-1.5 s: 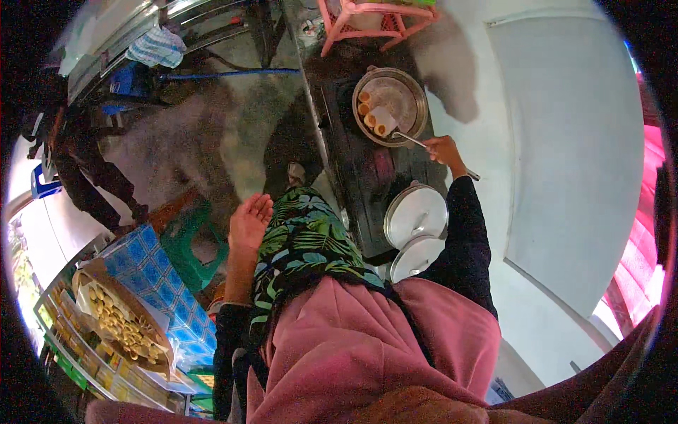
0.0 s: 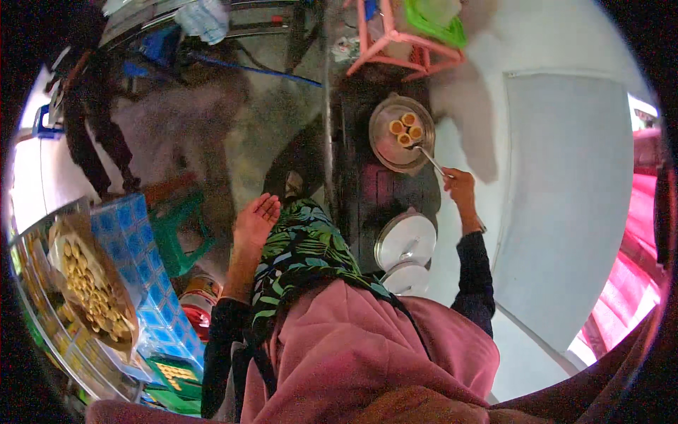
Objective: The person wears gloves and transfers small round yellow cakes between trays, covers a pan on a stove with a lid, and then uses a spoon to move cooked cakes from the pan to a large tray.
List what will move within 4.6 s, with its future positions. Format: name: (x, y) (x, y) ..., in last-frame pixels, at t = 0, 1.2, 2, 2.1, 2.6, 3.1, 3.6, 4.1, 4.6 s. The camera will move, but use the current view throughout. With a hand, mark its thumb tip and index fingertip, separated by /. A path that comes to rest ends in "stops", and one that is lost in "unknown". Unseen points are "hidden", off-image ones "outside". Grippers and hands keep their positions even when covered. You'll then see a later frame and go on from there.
long metal spatula: (432, 161) (82, 320) (103, 351) (107, 364) (107, 364) (107, 364) (107, 364) (107, 364) hidden
dark green plastic tray: (178, 379) (178, 379) (178, 379) (186, 382) (181, 380) (180, 377) (183, 390) (174, 396) (160, 367)
wooden-handled fork: hidden (188, 385) (188, 385) (188, 385) (187, 396) (104, 309) (108, 298) (120, 346) hidden
small round yellow cake: hidden (180, 390) (180, 390) (180, 390) (178, 389) (176, 386) (177, 399) (149, 394) (110, 350)
small round yellow cake: hidden (176, 387) (176, 387) (176, 387) (175, 383) (174, 380) (175, 394) (149, 389) (115, 342)
small round yellow cake: hidden (173, 383) (173, 383) (173, 383) (172, 380) (171, 376) (172, 390) (149, 385) (124, 342)
small round yellow cake: hidden (170, 378) (170, 378) (170, 378) (168, 374) (168, 371) (169, 385) (150, 380) (136, 340)
small round yellow cake: hidden (166, 374) (166, 374) (166, 374) (164, 369) (164, 366) (165, 380) (150, 375) (146, 338)
small round yellow cake: hidden (173, 374) (173, 374) (173, 374) (171, 369) (171, 368) (173, 382) (162, 382) (158, 350)
small round yellow cake: hidden (162, 369) (162, 369) (162, 369) (161, 364) (161, 361) (162, 375) (151, 371) (157, 338)
small round yellow cake: hidden (169, 369) (169, 369) (169, 369) (167, 364) (168, 362) (170, 377) (163, 378) (170, 349)
small round yellow cake: hidden (179, 377) (179, 377) (179, 377) (177, 371) (179, 370) (181, 384) (172, 389) (166, 361)
left hand: (255, 200)/(266, 196) (216, 345)/(214, 339) (214, 382)/(216, 376) (210, 380)/(217, 374) (202, 376)/(206, 374) (206, 379)/(206, 378) (210, 394)/(207, 392) (203, 409)/(199, 405) (185, 388)/(179, 382)
right hand: (442, 175)/(442, 170) (90, 298)/(83, 301) (103, 343)/(99, 342) (148, 372)/(146, 372) (189, 394)/(188, 394) (113, 312)/(112, 313) (109, 311)/(103, 303) (133, 353)/(129, 348) (166, 389)/(155, 389)

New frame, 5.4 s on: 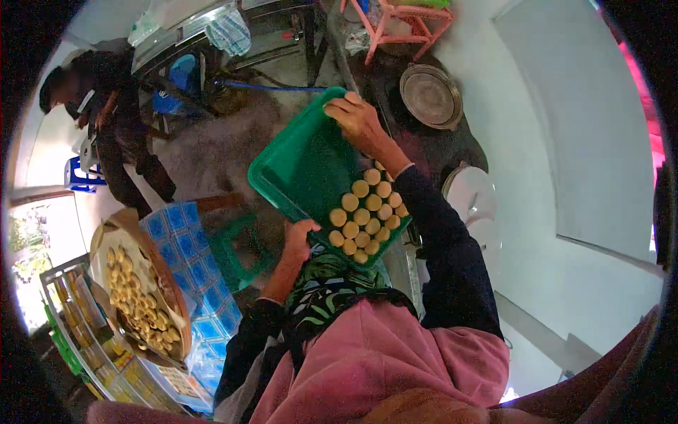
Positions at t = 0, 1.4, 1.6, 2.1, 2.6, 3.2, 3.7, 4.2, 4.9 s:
dark green plastic tray: (331, 178) (342, 160) (334, 162) (331, 157) (332, 157) (334, 156) (337, 154) (345, 162) (340, 160)
small round yellow cake: (332, 108) (381, 90) (382, 91) (421, 95) (416, 114) (415, 118) (413, 112) (413, 105) (413, 105)
small round yellow cake: hidden (353, 123) (340, 124) (327, 119) (334, 117) (337, 117) (341, 115) (360, 98) (408, 102)
small round yellow cake: hidden (362, 132) (350, 133) (338, 127) (344, 127) (347, 126) (352, 124) (354, 127) (358, 130)
small round yellow cake: hidden (374, 147) (363, 147) (350, 141) (356, 141) (359, 142) (363, 140) (365, 142) (367, 146)
small round yellow cake: hidden (385, 153) (375, 155) (363, 146) (368, 147) (371, 147) (374, 145) (385, 160) (378, 153)
small round yellow cake: (372, 176) (376, 167) (366, 168) (355, 160) (358, 161) (362, 161) (366, 158) (375, 172) (368, 166)
small round yellow cake: hidden (395, 162) (385, 163) (374, 153) (379, 156) (380, 154) (384, 152) (394, 166) (387, 160)
small round yellow cake: (383, 189) (388, 169) (379, 172) (370, 161) (372, 163) (374, 161) (378, 158) (385, 174) (380, 167)
small round yellow cake: hidden (403, 170) (395, 171) (385, 160) (389, 163) (390, 161) (393, 158) (401, 174) (396, 167)
small round yellow cake: (360, 189) (367, 174) (357, 176) (347, 167) (349, 168) (352, 167) (357, 165) (364, 177) (358, 171)
left hand: (312, 231)/(315, 229) (320, 204)/(320, 197) (312, 212)/(309, 204) (309, 198)/(305, 198) (302, 199)/(305, 198) (307, 194)/(305, 193) (312, 197)/(314, 197) (318, 196)/(314, 195) (310, 197)/(309, 196)
right hand: (340, 120)/(329, 111) (389, 93)/(381, 88) (393, 94)/(384, 90) (425, 98)/(422, 96) (419, 113)/(419, 109) (419, 119)/(420, 114) (415, 110)/(414, 106) (364, 109)/(357, 101) (411, 101)/(411, 101)

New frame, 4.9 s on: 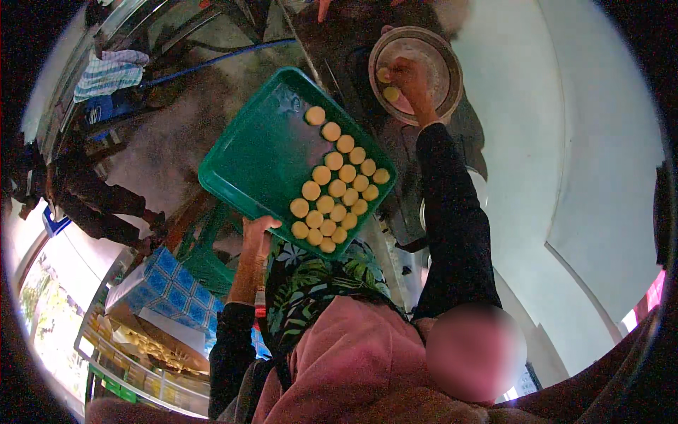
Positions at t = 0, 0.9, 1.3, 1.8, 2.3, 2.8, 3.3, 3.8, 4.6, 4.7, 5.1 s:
small round yellow cake: (316, 116) (334, 118) (400, 55) (390, 55) stops
small round yellow cake: (331, 131) (344, 140) (340, 133) (336, 134) (337, 132) (336, 132) (339, 137) (419, 57) (407, 47) (394, 44) (402, 45)
small round yellow cake: (345, 144) (357, 155) (354, 147) (350, 147) stops
small round yellow cake: (357, 156) (367, 166) (365, 160) (362, 160) (362, 158) (362, 157) (364, 164) (362, 153) (362, 155) (357, 154) (357, 153)
small round yellow cake: (368, 167) (377, 179) (376, 172) (372, 171) (373, 170) (373, 169) (373, 174) (372, 165) stops
left hand: (271, 226)/(270, 222) (274, 227)/(273, 219) (270, 220)/(267, 214) (267, 225)/(267, 221) (273, 222)/(266, 209) (267, 226)/(268, 222) (273, 221)/(272, 209) (269, 227)/(266, 212) stops
right hand: (389, 73)/(390, 70) (340, 132)/(334, 124) (403, 56)/(408, 53) (400, 58)/(403, 55) (398, 94)/(403, 91) (363, 118)/(353, 106) (345, 142)/(337, 132) (413, 61)/(417, 54) (413, 46)/(413, 43) (401, 57)/(398, 51) (358, 152)/(349, 143)

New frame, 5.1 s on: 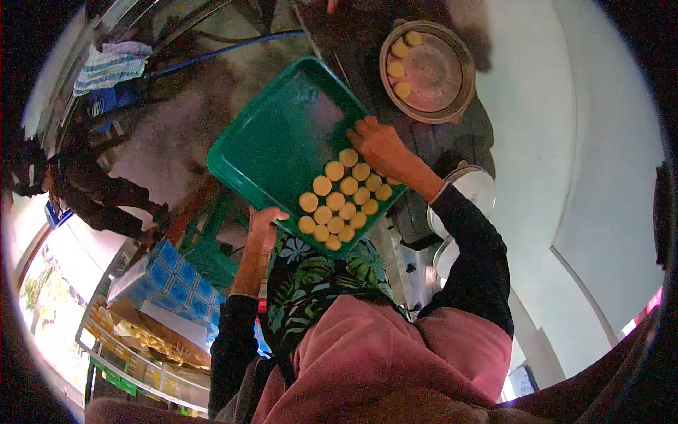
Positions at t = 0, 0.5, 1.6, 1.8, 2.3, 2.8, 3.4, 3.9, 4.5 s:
small round yellow cake: (357, 139) (437, 55) (438, 43) stops
small round yellow cake: (349, 158) (343, 151) (345, 144) (347, 152) (392, 119) (441, 58) (447, 52) (456, 56) (456, 56)
small round yellow cake: (366, 147) (367, 145) hidden hidden (372, 143) (365, 134) (363, 132) (365, 132) (454, 86)
small round yellow cake: (360, 172) (357, 164) hidden hidden (360, 162) (355, 154) stops
small round yellow cake: (378, 160) (380, 159) hidden hidden (382, 158) (376, 147) stops
small round yellow cake: (334, 171) (329, 166) (332, 161) (330, 164) (330, 163) (326, 158) stops
right hand: (368, 148)/(358, 138) (439, 60)/(441, 55) (355, 153)/(347, 137) (352, 156)/(346, 138) (397, 120)/(395, 109) (445, 58)/(454, 55) (453, 57)/(454, 52) (371, 149)/(361, 135) (451, 88)/(458, 83)

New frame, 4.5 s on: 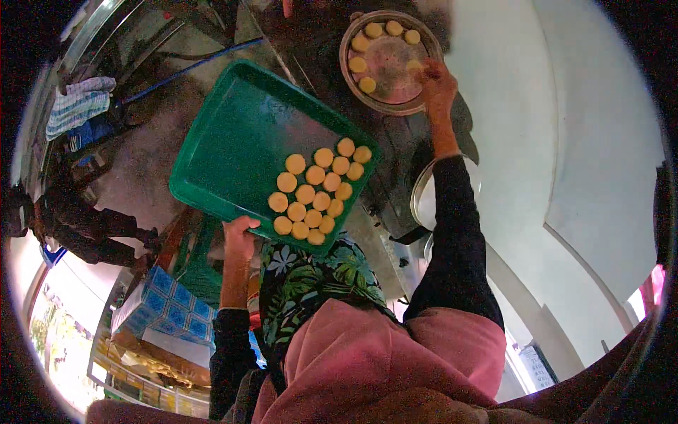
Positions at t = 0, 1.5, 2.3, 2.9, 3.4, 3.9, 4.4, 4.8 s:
small round yellow cake: (414, 69) (421, 53) stops
small round yellow cake: (323, 158) (332, 155) (436, 76) (424, 70) stops
small round yellow cake: (345, 147) hidden (347, 142) (345, 146) (347, 152) (341, 153) (398, 100) (388, 96)
left hand: (252, 223)/(248, 214) (255, 218)/(247, 206) (253, 226)/(255, 226) (252, 222)/(248, 214) (261, 232)/(253, 221) (264, 233)/(254, 219) (257, 232)/(254, 227) (254, 230)/(251, 223)
right hand: (416, 72)/(423, 65) (345, 153)/(340, 139) (440, 78)/(443, 75) (347, 157)/(343, 145) (353, 156)/(343, 142) (347, 159)/(338, 147) (400, 98)/(402, 91) (389, 93)/(389, 85)

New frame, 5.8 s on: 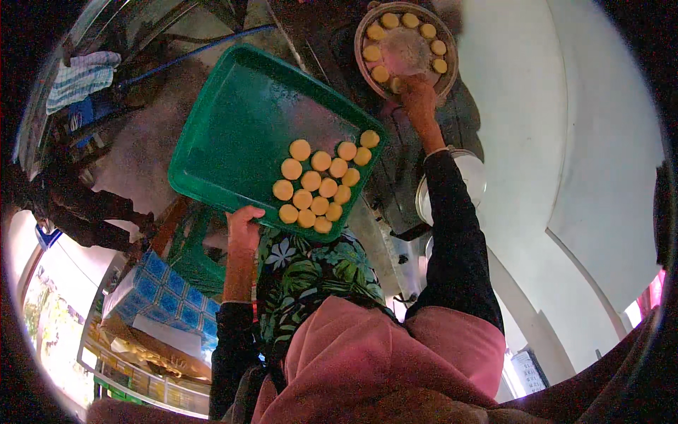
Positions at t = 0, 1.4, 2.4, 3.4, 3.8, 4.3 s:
small round yellow cake: (300, 149) (298, 150) (298, 147) (413, 88) stops
right hand: (405, 87)/(400, 77) (404, 88)/(407, 82) (382, 100)/(383, 89) (419, 87)/(419, 78) (421, 91)/(420, 84) (417, 93)/(411, 80)

